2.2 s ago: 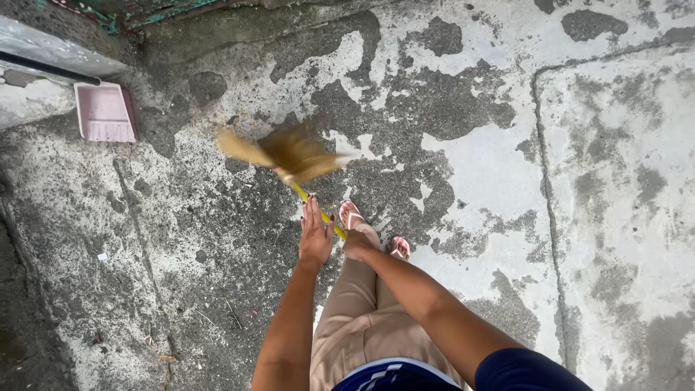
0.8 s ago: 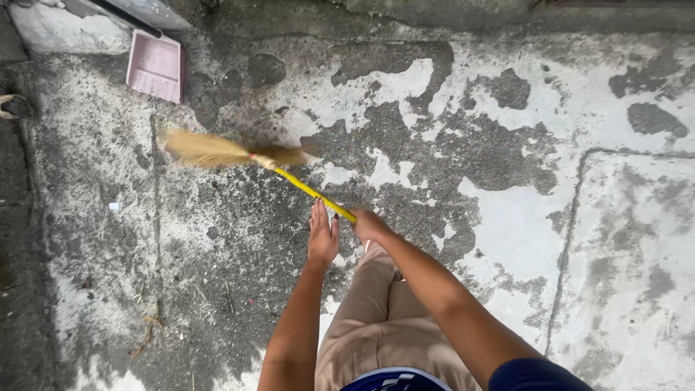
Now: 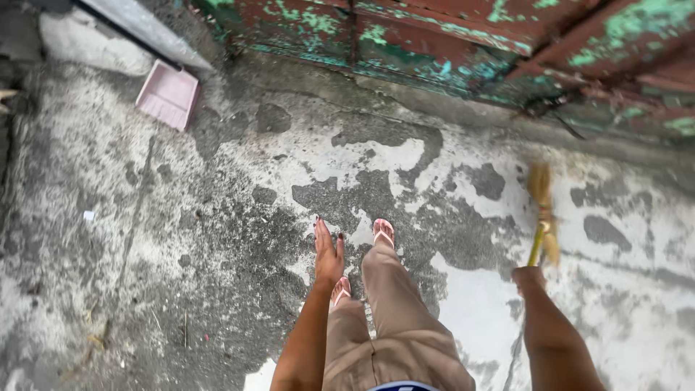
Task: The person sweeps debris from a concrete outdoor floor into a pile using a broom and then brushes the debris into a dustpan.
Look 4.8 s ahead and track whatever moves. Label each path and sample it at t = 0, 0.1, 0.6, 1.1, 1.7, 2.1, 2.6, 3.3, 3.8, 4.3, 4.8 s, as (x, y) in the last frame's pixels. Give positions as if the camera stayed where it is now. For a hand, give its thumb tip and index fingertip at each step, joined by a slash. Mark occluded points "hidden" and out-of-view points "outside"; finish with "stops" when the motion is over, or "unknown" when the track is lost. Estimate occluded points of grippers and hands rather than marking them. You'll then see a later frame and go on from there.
straw broom with yellow handle: (544, 219) (508, 197) (268, 161) (419, 137) (231, 161) (170, 157) (331, 177) (50, 172) (127, 241) (279, 277) (72, 184)
left hand: (340, 237)/(319, 218) (339, 230)/(317, 214) (334, 225)/(309, 216) (306, 200)/(283, 193) (225, 217)/(205, 213) (213, 233)/(196, 231) (197, 233)/(182, 233) (188, 266)/(174, 273) (190, 247)/(180, 265) (270, 251)/(271, 271) (291, 241)/(292, 262)
right hand: (517, 267)/(525, 270) (488, 244)/(495, 244) (358, 209)/(353, 205) (475, 242)/(477, 223) (287, 197)/(289, 198) (293, 188)/(286, 174) (359, 195)/(362, 198) (171, 164)/(171, 164) (207, 165)/(207, 165) (280, 219)/(282, 219) (167, 169)/(164, 169)

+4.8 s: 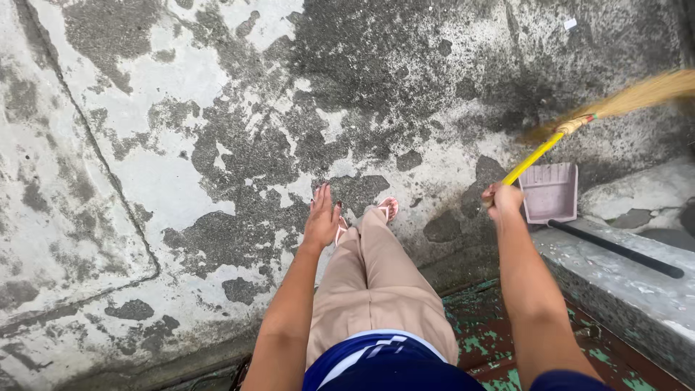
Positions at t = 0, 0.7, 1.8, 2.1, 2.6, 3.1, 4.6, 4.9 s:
straw broom with yellow handle: (570, 126) (302, 192) (337, 166) (423, 150) (519, 89) (278, 141) (404, 70) (510, 19)
left hand: (338, 206)/(326, 186) (335, 222)/(320, 202) (369, 208)/(355, 188) (366, 215)/(351, 197) (360, 192)/(342, 175) (308, 164)/(286, 153) (295, 138)/(279, 125) (306, 123)/(293, 109)
right hand: (490, 185)/(493, 183) (345, 237)/(346, 238) (392, 228)/(387, 230) (449, 188)/(448, 186) (465, 195)/(464, 196) (337, 175)/(341, 175) (426, 110)/(424, 111) (446, 99)/(447, 97)

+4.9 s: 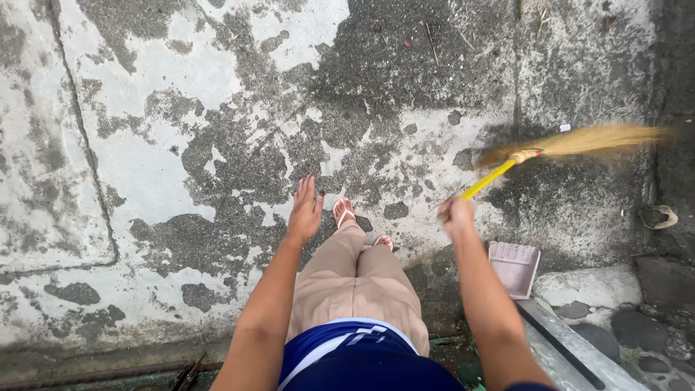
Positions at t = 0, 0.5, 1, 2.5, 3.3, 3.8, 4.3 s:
straw broom with yellow handle: (523, 155) (277, 129) (449, 91) (570, 76) (392, 30) outside (297, 3)
left hand: (320, 195)/(310, 176) (306, 183)/(297, 167) (323, 155)/(315, 141) (351, 108)/(343, 97) (325, 54)/(319, 42) (331, 41)/(327, 31) (318, 41)/(314, 26)
right hand: (451, 200)/(452, 199) (347, 203)/(336, 204) (456, 138)/(455, 137) (488, 132)/(487, 131) (420, 75)/(414, 75) (452, 83)/(453, 79) (332, 74)/(329, 75)

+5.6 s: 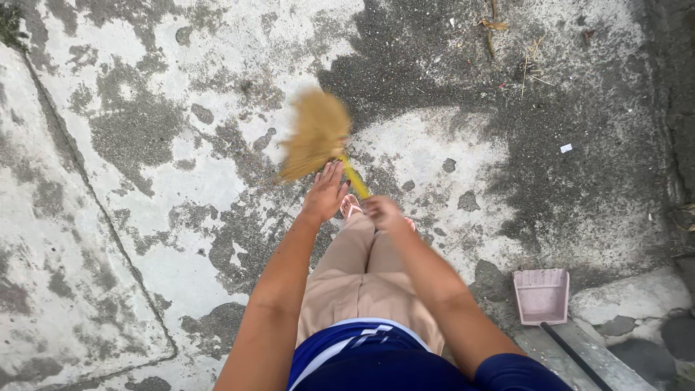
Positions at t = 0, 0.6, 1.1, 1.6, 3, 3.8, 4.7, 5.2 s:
straw broom with yellow handle: (337, 151) (460, 124) (290, 173) (551, 141) (520, 50) (414, 53) (334, 101) (578, 105)
left hand: (345, 184)/(337, 162) (337, 188)/(331, 165) (314, 185)/(306, 164) (323, 187)/(317, 164) (329, 132)/(321, 112) (326, 127)/(316, 110) (355, 122)/(350, 100) (335, 139)/(329, 120)
right hand: (363, 198)/(362, 197) (413, 236)/(409, 231) (335, 211)/(335, 211) (453, 195)/(451, 192) (430, 146)/(425, 149) (437, 104)/(430, 102) (368, 169)/(362, 169) (498, 133)/(499, 131)

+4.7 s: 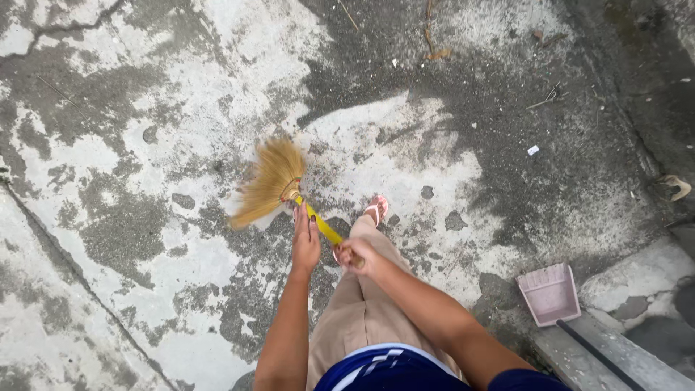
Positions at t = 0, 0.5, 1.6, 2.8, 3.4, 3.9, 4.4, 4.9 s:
straw broom with yellow handle: (292, 192) (513, 145) (373, 93) (499, 139) (330, 68) (305, 62) (526, 69) (253, 34)
left hand: (311, 220)/(302, 200) (298, 236)/(289, 218) (291, 214)/(279, 199) (316, 138)/(311, 117) (301, 108)/(296, 87) (281, 104)/(275, 85) (277, 105)/(273, 88) (271, 82)/(266, 66)
right hand: (339, 245)/(333, 247) (451, 181)/(451, 179) (409, 125)/(403, 125) (473, 164)/(474, 162) (389, 180)/(386, 181) (344, 100)/(342, 100) (431, 104)/(431, 104) (305, 123)/(297, 122)

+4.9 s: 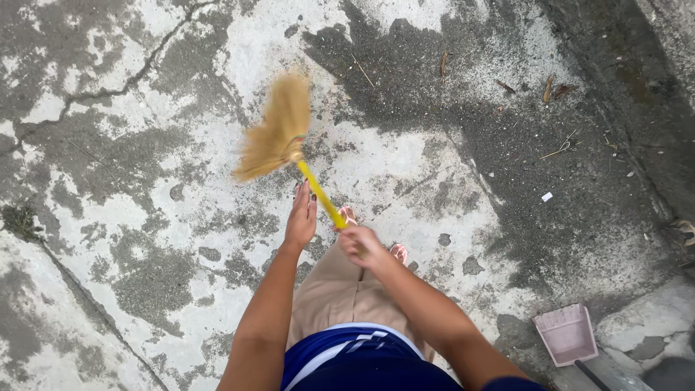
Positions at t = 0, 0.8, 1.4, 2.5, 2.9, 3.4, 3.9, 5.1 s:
straw broom with yellow handle: (295, 154) (540, 184) (292, 136) (352, 72) (442, 96) (577, 134) (299, 38) outside
left hand: (313, 199)/(307, 181) (314, 207)/(310, 191) (314, 184)/(308, 164) (335, 147)/(330, 133) (353, 147)/(348, 134) (348, 142)/(344, 129) (342, 89)/(337, 74) (299, 53)/(295, 39)
right hand: (344, 234)/(335, 230) (451, 224)/(455, 231) (325, 182)/(322, 183) (386, 169)/(380, 172) (458, 138)/(452, 138) (483, 145)/(481, 143) (349, 112)/(344, 113) (359, 104)/(353, 103)

